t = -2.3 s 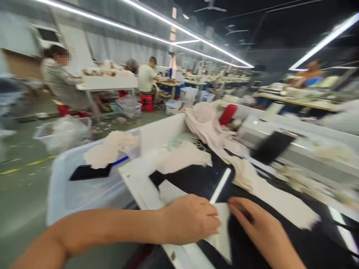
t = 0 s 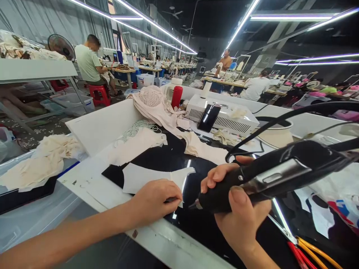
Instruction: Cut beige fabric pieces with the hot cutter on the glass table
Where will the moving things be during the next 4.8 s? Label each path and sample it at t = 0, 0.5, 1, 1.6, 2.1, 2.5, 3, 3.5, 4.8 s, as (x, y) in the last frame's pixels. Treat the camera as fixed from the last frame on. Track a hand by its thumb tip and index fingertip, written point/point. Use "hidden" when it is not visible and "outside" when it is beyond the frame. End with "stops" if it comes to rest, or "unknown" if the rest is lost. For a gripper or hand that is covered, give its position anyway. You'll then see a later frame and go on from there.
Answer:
black handheld hot cutter: (275, 176) (257, 174) (295, 194) outside (358, 212) (354, 212) (350, 212) (350, 213) outside
beige fabric piece: (154, 179) (155, 179) (173, 186) (187, 186) stops
left hand: (177, 200)/(181, 204) (179, 202)/(183, 206) (199, 213)/(202, 219) (218, 218)/(218, 218) (214, 212)/(220, 219) (209, 216)/(220, 225) (208, 215)/(216, 224) (203, 214)/(215, 223) (205, 217)/(213, 218)
right hand: (231, 180)/(239, 160) (216, 181)/(225, 162) (250, 198)/(258, 175) (289, 213)/(300, 189) (295, 216)/(300, 190) (296, 214)/(302, 189) (296, 214)/(305, 190) (297, 215)/(304, 191) (302, 207)/(310, 185)

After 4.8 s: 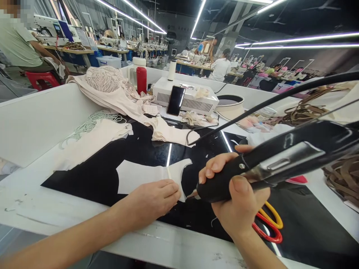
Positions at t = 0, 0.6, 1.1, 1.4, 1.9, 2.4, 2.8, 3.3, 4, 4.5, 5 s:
black handheld hot cutter: (275, 160) (270, 160) (268, 162) (263, 161) (279, 145) (278, 155) (280, 155) (270, 154) (267, 154) stops
beige fabric piece: (153, 176) (152, 176) (152, 176) (153, 174) (151, 188) (144, 187) (144, 188) (146, 187) stops
left hand: (172, 199)/(180, 197) (172, 199)/(180, 197) (171, 198)/(180, 196) (173, 199)/(181, 196) (169, 224)/(174, 224) (195, 199)/(197, 198) (200, 193)/(194, 198) (198, 189)/(195, 196) (201, 194)/(199, 196) (199, 191)/(194, 198) (199, 187)/(196, 192)
right hand: (231, 173)/(240, 150) (225, 175)/(234, 154) (225, 174)/(233, 153) (221, 175)/(230, 153) (242, 149)/(251, 139) (239, 160)/(249, 143) (242, 160)/(250, 147) (234, 158)/(248, 155) (231, 158)/(245, 157) stops

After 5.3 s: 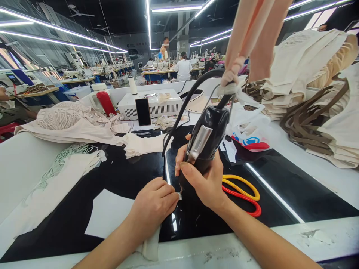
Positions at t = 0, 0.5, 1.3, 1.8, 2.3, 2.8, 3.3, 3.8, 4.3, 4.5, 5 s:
black handheld hot cutter: (202, 146) (206, 145) (210, 143) (207, 146) (209, 148) (206, 147) (206, 147) (192, 142) (188, 144) (199, 142) (198, 145)
beige fabric piece: (122, 214) (123, 214) (123, 213) (122, 213) (121, 213) (125, 213) stops
left hand: (178, 195)/(178, 201) (179, 196)/(179, 201) (177, 195)/(179, 201) (179, 197)/(180, 199) (159, 199)/(167, 202) unknown
right hand: (175, 161)/(191, 153) (180, 157)/(193, 151) (182, 156)/(193, 150) (182, 161)/(192, 149) (183, 165)/(192, 144) (183, 166)/(190, 145) (183, 166)/(190, 145) (172, 157)/(182, 139) (169, 156)/(177, 139) (177, 156)/(186, 139) (177, 160)/(185, 142)

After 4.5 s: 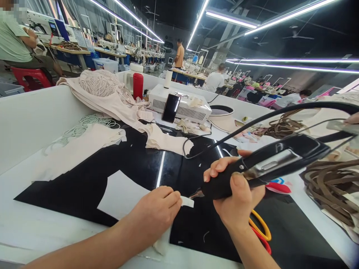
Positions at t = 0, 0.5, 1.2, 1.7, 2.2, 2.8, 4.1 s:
black handheld hot cutter: (264, 166) (267, 169) (268, 174) (271, 179) (281, 191) (287, 199) (243, 167)
beige fabric piece: (135, 196) (134, 197) (134, 196) (135, 196) (144, 192) (153, 188) (155, 190)
left hand: (169, 207)/(178, 207) (169, 207)/(182, 205) (168, 206)/(180, 205) (159, 207)/(176, 204) (151, 209)/(166, 209) (183, 237)/(182, 208) (183, 243)/(185, 213)
right hand: (229, 169)/(239, 155) (232, 174)/(240, 158) (236, 179)/(244, 162) (232, 184)/(241, 165) (233, 195)/(245, 174) (235, 203)/(246, 180) (212, 171)/(222, 159)

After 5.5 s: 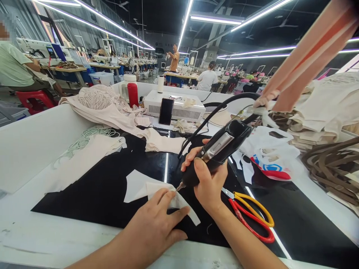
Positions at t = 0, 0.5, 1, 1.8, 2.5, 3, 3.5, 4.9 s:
black handheld hot cutter: (215, 151) (244, 157) (265, 178) (262, 177) (255, 174) (238, 165) (232, 159) (223, 158)
beige fabric piece: (157, 191) (166, 197) (169, 207) (167, 197) (166, 198) (166, 197) (167, 198) (170, 210)
left hand: (186, 231)/(188, 206) (144, 204)/(162, 202) (162, 213)/(160, 213) (173, 212)/(182, 213) (180, 230)/(182, 210) (180, 230)/(182, 211) (178, 230)/(182, 211) (173, 226)/(176, 208)
right hand: (192, 156)/(204, 144) (216, 167)/(222, 150) (228, 191)/(232, 168) (224, 189)/(230, 167) (221, 186)/(227, 164) (209, 174)/(218, 157) (205, 167)/(213, 151) (196, 167)/(208, 152)

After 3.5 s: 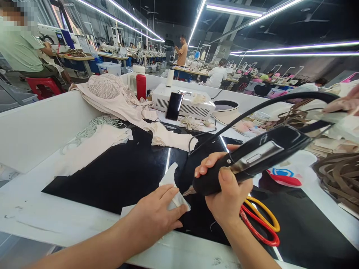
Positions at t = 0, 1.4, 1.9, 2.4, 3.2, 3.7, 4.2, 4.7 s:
black handheld hot cutter: (251, 158) (242, 157) (233, 151) (239, 154) (244, 156) (234, 151) (224, 147) (220, 142)
beige fabric piece: (171, 192) (173, 204) (174, 202) (176, 217) (173, 221) (170, 225) (168, 224) (167, 220)
left hand: (180, 223)/(185, 206) (175, 219)/(179, 203) (178, 217)/(180, 202) (168, 198)/(173, 195) (147, 197)/(168, 199) (145, 200)/(167, 199) (150, 198)/(168, 198) (148, 196)/(168, 195)
right hand: (219, 165)/(228, 149) (209, 163)/(221, 150) (200, 156)/(212, 143) (203, 162)/(215, 148) (203, 167)/(214, 149) (193, 158)/(204, 145) (186, 153)/(198, 141) (187, 150)/(201, 137)

